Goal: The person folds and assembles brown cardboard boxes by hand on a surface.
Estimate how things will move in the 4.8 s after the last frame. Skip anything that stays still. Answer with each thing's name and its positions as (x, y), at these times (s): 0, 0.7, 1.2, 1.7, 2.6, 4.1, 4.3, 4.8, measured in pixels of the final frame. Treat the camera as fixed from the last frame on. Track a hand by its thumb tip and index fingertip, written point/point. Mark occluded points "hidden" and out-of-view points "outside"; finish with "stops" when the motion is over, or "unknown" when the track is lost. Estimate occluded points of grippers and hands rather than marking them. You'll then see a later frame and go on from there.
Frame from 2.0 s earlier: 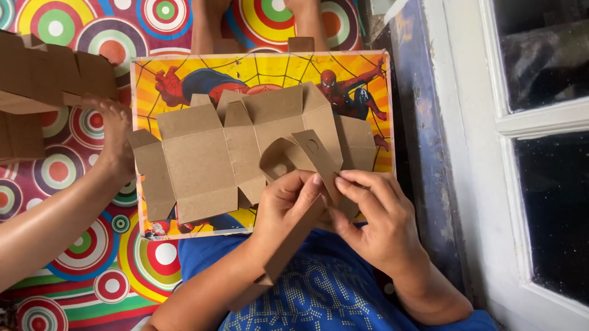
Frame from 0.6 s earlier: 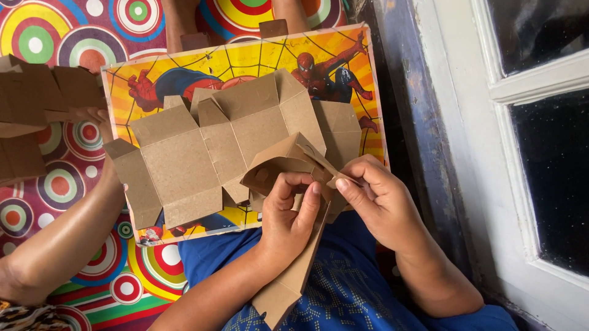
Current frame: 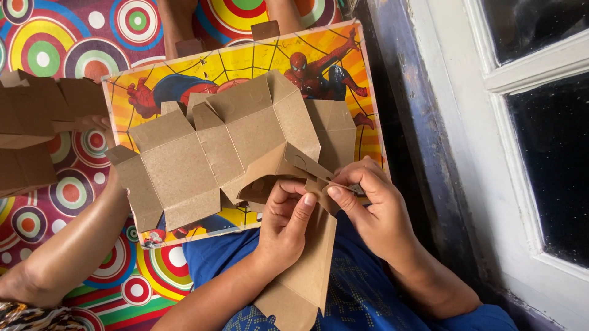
brown cardboard box with locking tabs: (304, 207) (304, 215) (304, 211) (299, 204) (300, 211) (294, 225) stops
left hand: (309, 195)/(309, 192) (322, 199)/(327, 202) (319, 201)/(320, 194) (335, 208)/(321, 192) (326, 219)/(327, 200) (319, 205)/(314, 200) (321, 208)/(314, 206) (322, 196)/(309, 196)
right hand: (330, 188)/(335, 190) (328, 194)/(334, 194) (327, 195)/(332, 193) (330, 199)/(332, 195) (335, 205)/(341, 209) (334, 198)/(330, 200) (334, 200)/(327, 198) (317, 208)/(318, 191)

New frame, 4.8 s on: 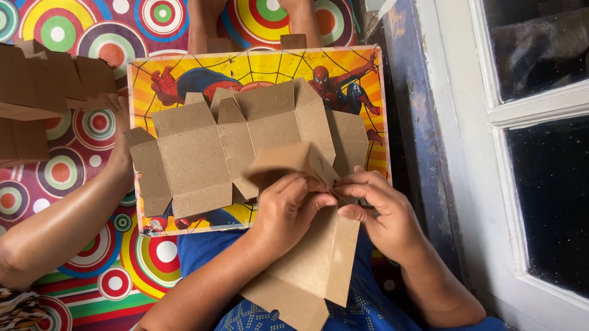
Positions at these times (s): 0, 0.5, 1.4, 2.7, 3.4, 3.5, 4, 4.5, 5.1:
brown cardboard box with locking tabs: (308, 225) (307, 219) (313, 211) (312, 192) (293, 188) (294, 182) (272, 137) (288, 134) (262, 128)
left hand: (340, 197)/(326, 195) (337, 184)/(334, 179) (335, 178)/(331, 165) (321, 197)/(320, 176) (258, 177)/(241, 110) (253, 169)/(249, 129) (227, 152)/(217, 140) (260, 174)/(222, 145) (238, 186)/(219, 171)
right hand: (332, 208)/(335, 192) (336, 186)/(343, 184) (341, 172)/(344, 172) (327, 157)/(346, 172) (303, 139)/(318, 152) (303, 126)/(301, 125) (284, 205)/(302, 141) (290, 213)/(305, 168) (312, 176)/(341, 127)

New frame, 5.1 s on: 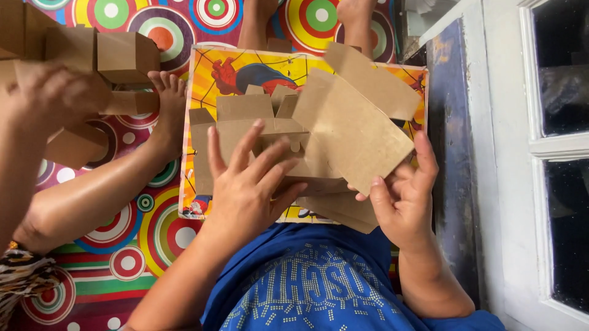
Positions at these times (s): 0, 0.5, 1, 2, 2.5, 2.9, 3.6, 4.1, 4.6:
brown cardboard box with locking tabs: (341, 129) (302, 144) (295, 159) (328, 198) (334, 216) (333, 213) (323, 212) (306, 200) (309, 188)
left hand: (307, 180)/(292, 163) (310, 199)/(305, 196) (312, 219)/(307, 210) (308, 151)/(314, 130) (346, 185)/(342, 180) (343, 226)/(344, 205) (318, 213)/(283, 186) (332, 215)/(322, 217) (358, 205)/(361, 209)
right hand: (376, 180)/(421, 138) (339, 183)/(333, 173) (321, 191)/(338, 160) (368, 171)/(371, 147) (364, 193)/(380, 180) (368, 215)/(372, 214) (360, 217)/(361, 207) (366, 228)/(377, 216) (368, 199)/(376, 195)

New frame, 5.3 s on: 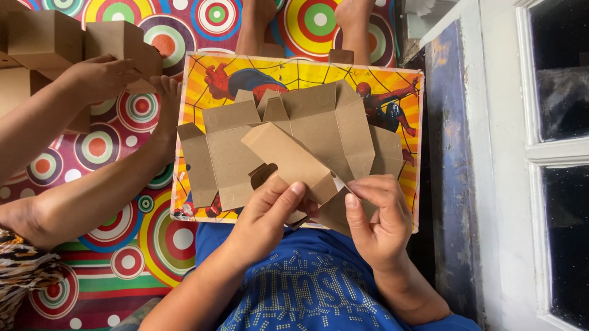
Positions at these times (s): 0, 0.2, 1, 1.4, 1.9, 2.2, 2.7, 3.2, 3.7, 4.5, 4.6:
brown cardboard box with locking tabs: (296, 170) (293, 162) (302, 160) (305, 159) (305, 161) (302, 166) (293, 175) (287, 182) (282, 180) (283, 182) (278, 185)
left hand: (299, 186)/(309, 203) (311, 183)/(314, 200) (323, 196)/(312, 196) (327, 191)/(327, 191) (333, 198)/(331, 191) (331, 199)/(329, 189) (335, 201)/(330, 194) (335, 209)/(330, 200) (319, 215)/(309, 214) (310, 207)/(298, 220) (311, 199)/(298, 210)
right hand: (350, 193)/(349, 188) (339, 195)/(343, 192) (347, 200)/(349, 198) (348, 199)/(351, 198) (348, 197)/(351, 196) (348, 198)/(350, 198) (343, 199)/(347, 199) (342, 202)/(347, 202) (337, 215)/(346, 213) (340, 200)/(343, 202) (341, 192)/(352, 178)

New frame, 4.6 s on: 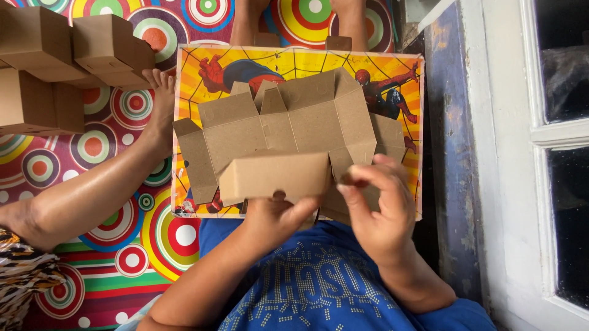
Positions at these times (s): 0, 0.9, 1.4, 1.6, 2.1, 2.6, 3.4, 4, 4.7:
brown cardboard box with locking tabs: (278, 178) (293, 170) (291, 162) (294, 162) (293, 155) (298, 169) (363, 196) (342, 142) (338, 142)
left hand: (312, 191)/(300, 203) (336, 174)/(328, 177) (334, 170)/(329, 166) (336, 168)/(331, 163) (335, 166)/(331, 162) (362, 179)/(365, 164) (335, 229)/(328, 216) (315, 169)/(309, 167) (309, 177)/(312, 176)
right hand: (343, 183)/(354, 168) (348, 165)/(350, 162) (352, 169)/(350, 165) (353, 169)/(353, 167) (330, 177)/(343, 168) (354, 174)/(362, 161) (334, 142)/(322, 147) (362, 169)/(362, 164) (354, 166)/(356, 152)

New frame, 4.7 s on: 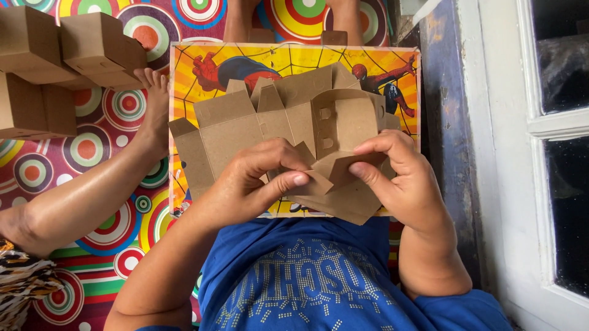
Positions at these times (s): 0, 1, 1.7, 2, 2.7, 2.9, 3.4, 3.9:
brown cardboard box with locking tabs: (341, 143) (341, 121) (346, 114) (335, 131) (321, 136) (319, 136) (320, 155) (319, 152)
left hand: (312, 178)/(315, 177) (314, 177)/(319, 161) (363, 180)/(362, 169) (377, 180)/(374, 181) (355, 167)/(356, 169) (358, 166)/(360, 168) (370, 167)/(375, 171) (368, 168)/(376, 169)
right hand: (356, 166)/(358, 151) (351, 155)/(343, 175) (371, 169)/(382, 152) (402, 177)/(403, 168) (391, 160)/(392, 158) (389, 164)/(388, 163) (397, 159)/(397, 159) (388, 165)/(391, 168)

